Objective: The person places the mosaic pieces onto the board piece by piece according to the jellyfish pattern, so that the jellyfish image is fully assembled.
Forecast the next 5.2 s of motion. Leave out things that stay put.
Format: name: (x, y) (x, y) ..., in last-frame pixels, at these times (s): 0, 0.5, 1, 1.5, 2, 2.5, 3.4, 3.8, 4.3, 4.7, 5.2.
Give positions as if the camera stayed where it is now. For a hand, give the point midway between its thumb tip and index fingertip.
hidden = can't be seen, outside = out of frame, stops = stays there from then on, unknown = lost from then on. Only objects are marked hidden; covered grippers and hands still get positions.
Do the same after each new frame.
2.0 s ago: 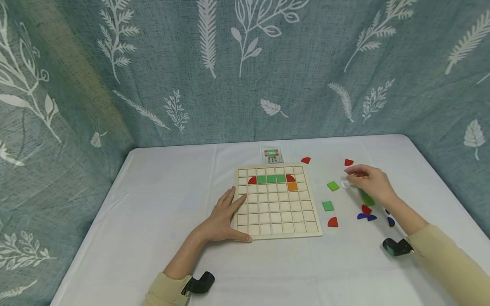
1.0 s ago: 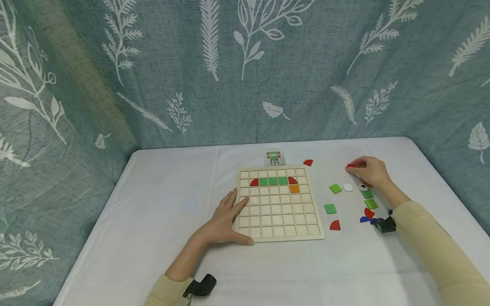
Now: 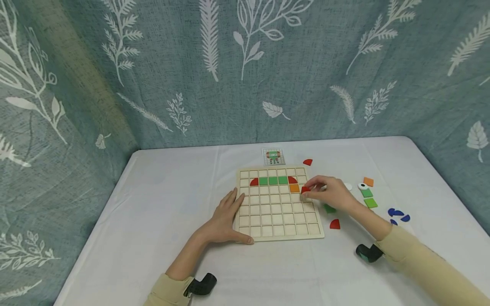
red quarter-circle tile: (305, 190) (297, 196) stops
green square tile: (330, 209) (330, 209) (330, 209) (330, 209) (330, 209) (330, 209) (328, 208) (307, 204) (287, 198) stops
right hand: (293, 190) (285, 196) (284, 195) (289, 192) (309, 190) (325, 194) (316, 206) (297, 203) (278, 198) (276, 198) (289, 191)

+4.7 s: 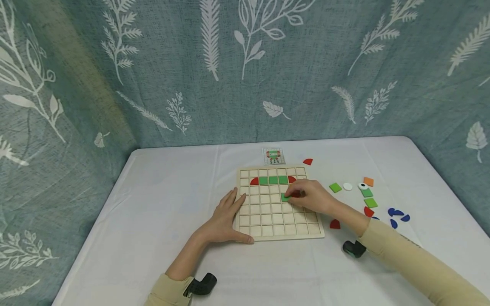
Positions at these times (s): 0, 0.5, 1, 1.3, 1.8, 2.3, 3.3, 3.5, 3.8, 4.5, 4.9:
lime green square tile: (335, 187) (335, 187) (335, 187) (335, 187) (331, 188) (306, 189) (276, 197) stops
right hand: (276, 198) (289, 191) (322, 186) (322, 187) (320, 188) (296, 189) (267, 199) (268, 198) (278, 193) (332, 185) (349, 189)

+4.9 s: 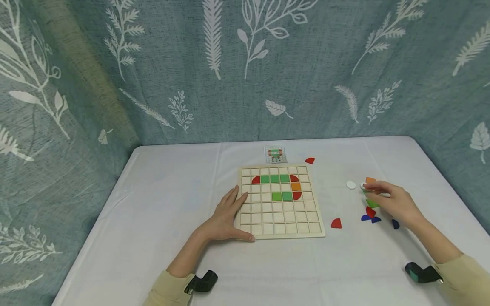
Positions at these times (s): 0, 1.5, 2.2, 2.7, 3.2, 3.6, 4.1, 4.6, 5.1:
green square tile: (368, 193) (354, 191) (302, 194) (272, 197) (266, 198) stops
right hand: (351, 189) (343, 189) (292, 193) (263, 196) (257, 198) (258, 198) (272, 195) (300, 191) (320, 210)

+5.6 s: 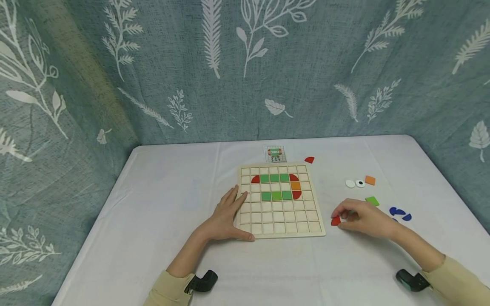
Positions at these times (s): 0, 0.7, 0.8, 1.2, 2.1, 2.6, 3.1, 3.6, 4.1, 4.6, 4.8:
red quarter-circle tile: (336, 221) (334, 211) (333, 211) (331, 210) (271, 198) (257, 197) stops
right hand: (323, 219) (319, 211) (319, 210) (319, 209) (262, 199) (248, 199) (246, 199) (252, 196) (285, 190) (329, 180) (343, 178)

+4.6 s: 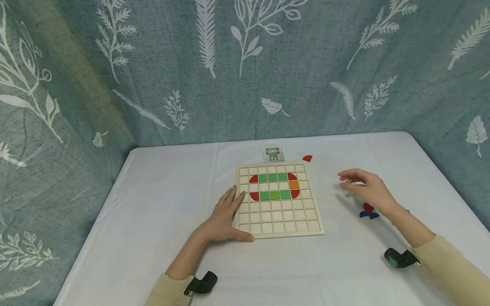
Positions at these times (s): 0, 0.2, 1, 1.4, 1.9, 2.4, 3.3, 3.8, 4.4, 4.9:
orange square tile: (368, 178) (368, 178) (368, 178) (368, 177) (340, 176) (296, 182) (255, 187) stops
right hand: (327, 178) (341, 176) (356, 176) (357, 176) (329, 174) (287, 181) (245, 187) (243, 188) (257, 179) (299, 176)

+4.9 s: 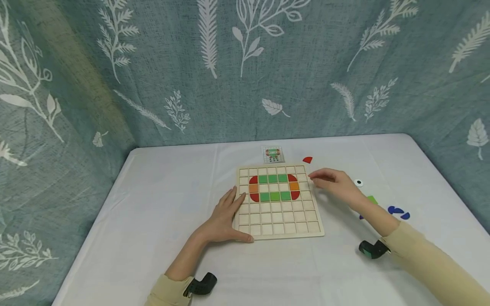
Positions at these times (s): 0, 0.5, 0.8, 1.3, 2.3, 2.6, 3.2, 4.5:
white eye disc with black dot: (359, 182) (359, 182) (359, 183) (358, 183) (358, 184) (359, 185) (358, 187) (288, 186)
right hand: (299, 177) (329, 180) (341, 179) (347, 180) (343, 184) (344, 185) (343, 186) (276, 187)

